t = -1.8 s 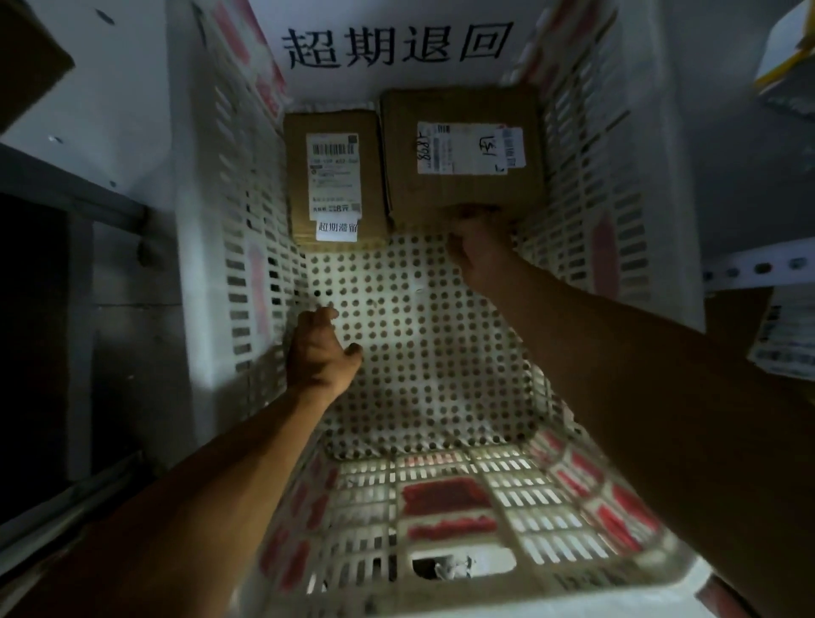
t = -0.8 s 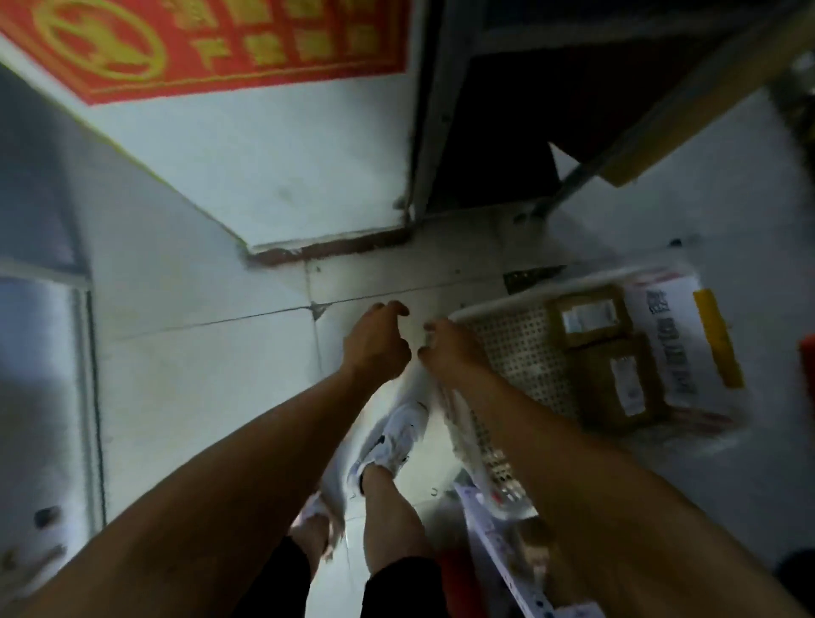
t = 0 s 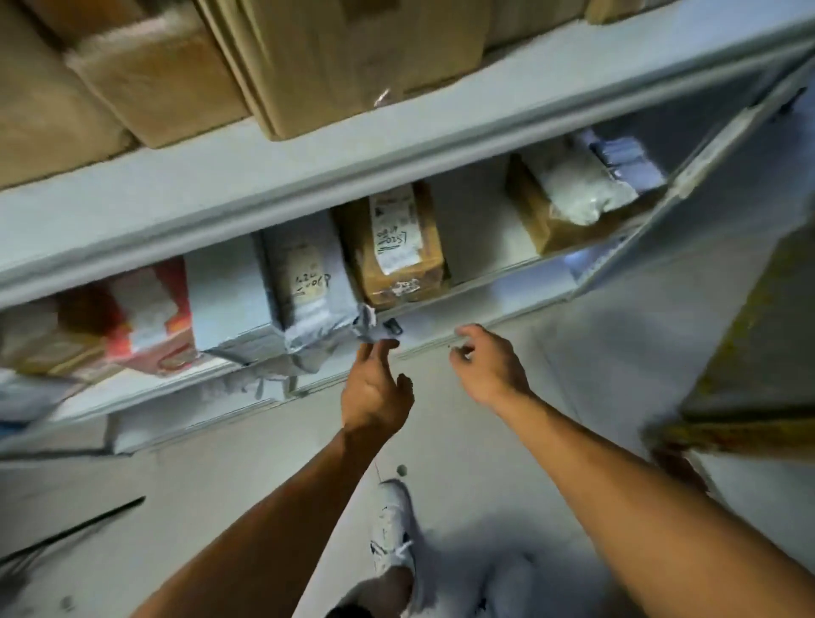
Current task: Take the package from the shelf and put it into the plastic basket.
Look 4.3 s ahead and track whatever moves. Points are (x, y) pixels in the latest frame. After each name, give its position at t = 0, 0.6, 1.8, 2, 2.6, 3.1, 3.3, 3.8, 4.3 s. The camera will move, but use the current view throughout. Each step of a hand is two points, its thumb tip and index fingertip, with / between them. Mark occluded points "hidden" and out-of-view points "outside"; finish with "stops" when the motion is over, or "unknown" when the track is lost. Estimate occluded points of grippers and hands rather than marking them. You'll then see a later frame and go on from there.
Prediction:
small cardboard box with handwritten label: (392, 242) (397, 237) (637, 454) (742, 570) outside outside outside outside outside
left hand: (402, 377)/(397, 343) (387, 260)/(378, 267) (589, 443)/(599, 411) (692, 544)/(702, 513) outside outside outside outside outside
right hand: (453, 348)/(455, 330) (421, 250)/(432, 241) (629, 499)/(642, 466) (719, 614)/(731, 583) outside outside outside outside outside

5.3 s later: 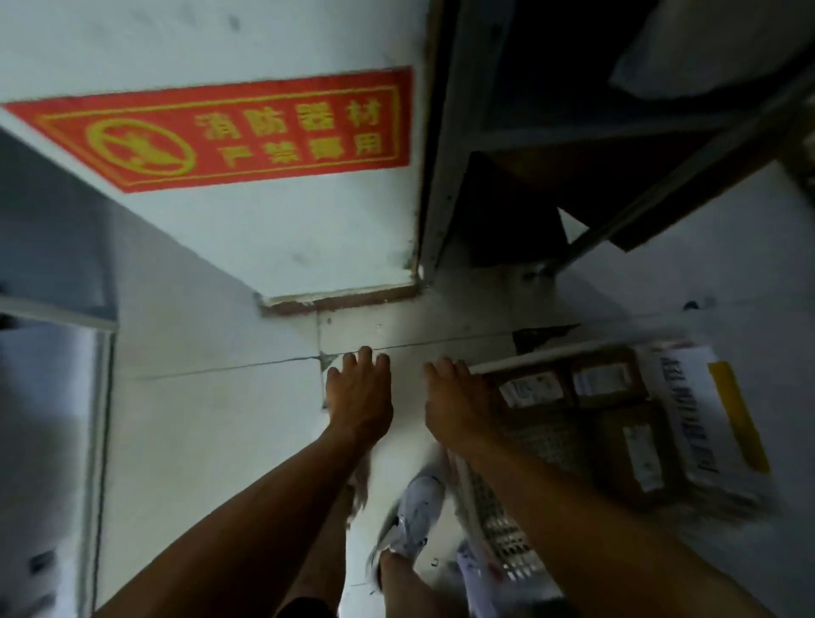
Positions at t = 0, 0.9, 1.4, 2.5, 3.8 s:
cardboard box with green-marked tape: outside outside outside outside (155, 474)
left hand: (374, 389)/(380, 358) outside outside outside (70, 532)/(58, 490)
right hand: (430, 405)/(424, 366) outside outside outside (150, 472)/(163, 423)

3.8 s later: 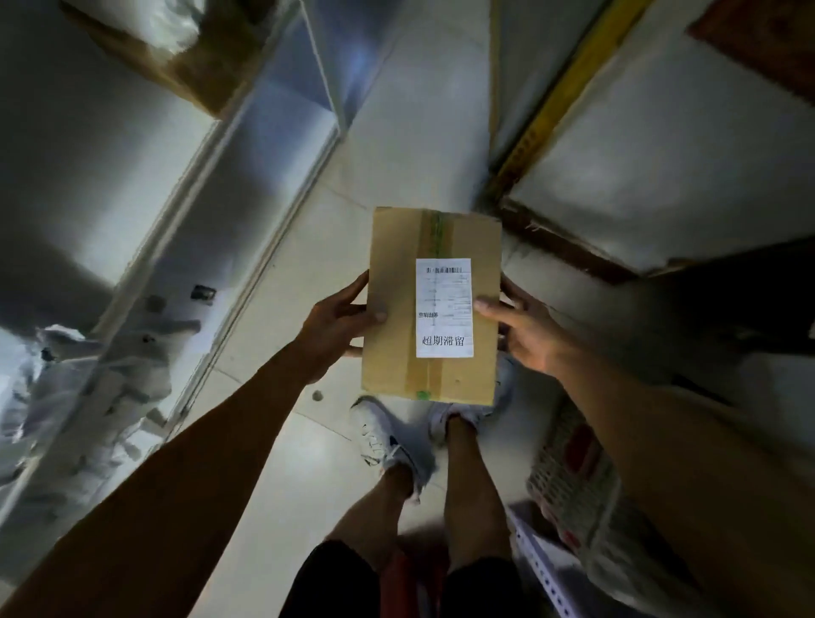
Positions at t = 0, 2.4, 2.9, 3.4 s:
cardboard box with green-marked tape: (433, 306) (685, 519) (671, 516) (642, 513)
left hand: (386, 315)/(372, 269) (658, 504)/(653, 468) (664, 469)/(660, 457) (622, 466)/(607, 455)

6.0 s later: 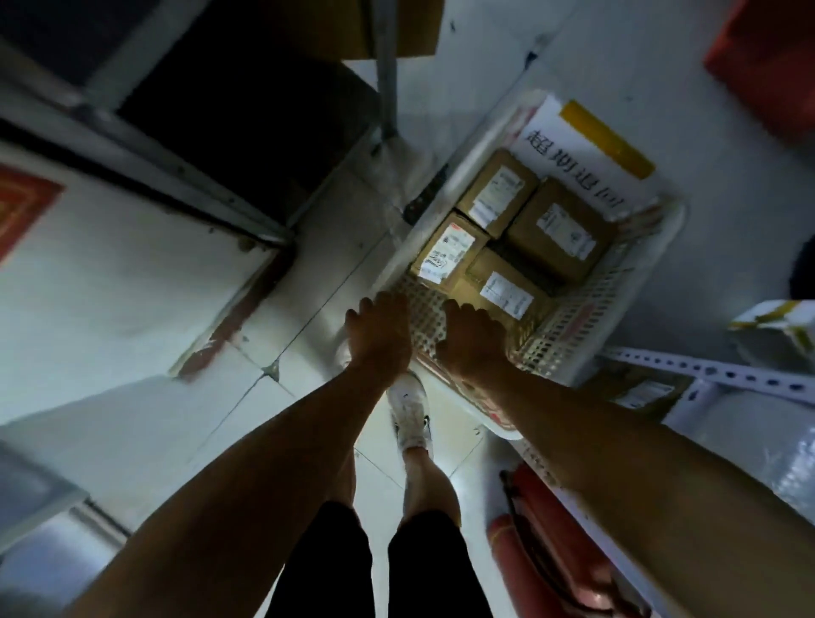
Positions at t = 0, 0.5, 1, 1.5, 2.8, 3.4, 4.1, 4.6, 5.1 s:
gray plastic mailer package: hidden hidden outside outside outside outside (299, 451) (393, 361) (454, 324)
left hand: (399, 327)/(394, 299) (218, 513)/(206, 472) outside outside outside outside (299, 525)/(282, 471) (394, 421)/(365, 380) (437, 360)/(425, 340)
right hand: (436, 343)/(450, 306) (255, 459)/(242, 420) outside outside outside outside (340, 454)/(344, 416) (426, 376)/(424, 345) (489, 341)/(487, 309)

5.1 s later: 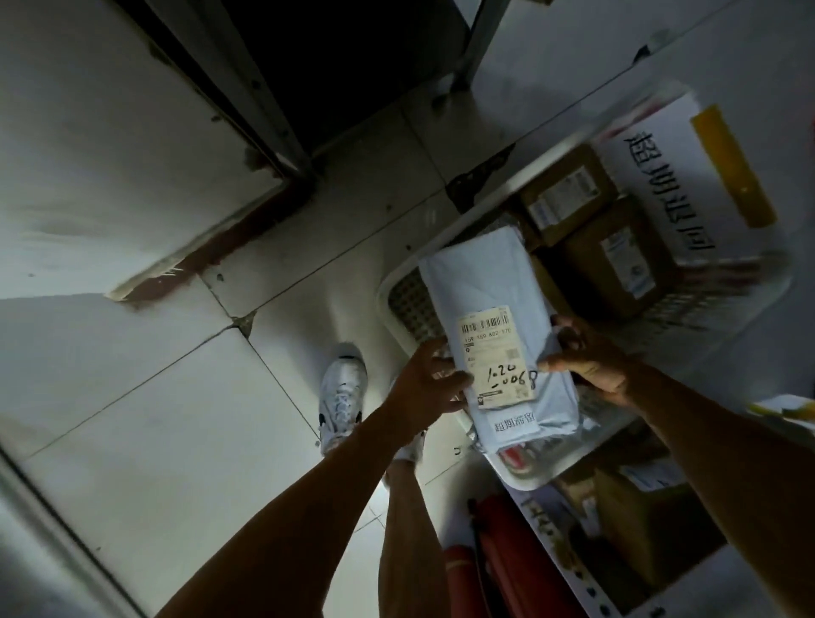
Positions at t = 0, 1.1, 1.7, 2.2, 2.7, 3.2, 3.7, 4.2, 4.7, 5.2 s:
gray plastic mailer package: (499, 339) (450, 314) (441, 346) hidden hidden hidden hidden hidden hidden hidden
left hand: (468, 380)/(455, 348) (464, 328)/(456, 315) (401, 379)/(391, 359) outside outside outside outside outside outside outside
right hand: (539, 372)/(537, 329) (474, 342)/(485, 330) (468, 368)/(470, 343) (12, 617)/outside outside outside outside outside outside outside

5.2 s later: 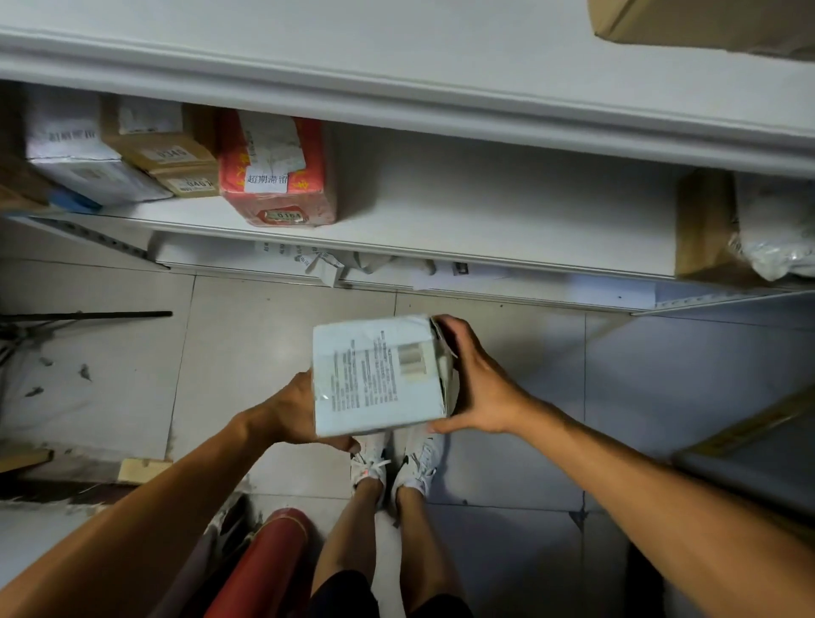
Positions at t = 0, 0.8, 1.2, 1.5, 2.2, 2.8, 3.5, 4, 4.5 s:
pale blue toast carton: (382, 375) (446, 379) (447, 354) (432, 354) (431, 201) (436, 188) stops
red box with white label: (276, 168) (276, 168) (276, 168) (276, 168) (276, 168) (276, 168) (279, 220) (299, 273) (389, 356)
left hand: (358, 446)/(360, 386) (414, 328)/(424, 337) (414, 295)/(422, 319) (399, 319)/(414, 319) (384, 209)/(380, 175) (239, 235)/(212, 209) (244, 221)/(243, 232) (257, 257)/(248, 259) (352, 334)/(334, 328)
right hand: (425, 427)/(432, 319) (490, 324)/(434, 360) (456, 333)/(428, 368) (481, 312)/(441, 351) (408, 249)/(453, 174) (303, 212)/(326, 184) (321, 214)/(332, 232) (318, 262)/(327, 270) (417, 352)/(421, 365)

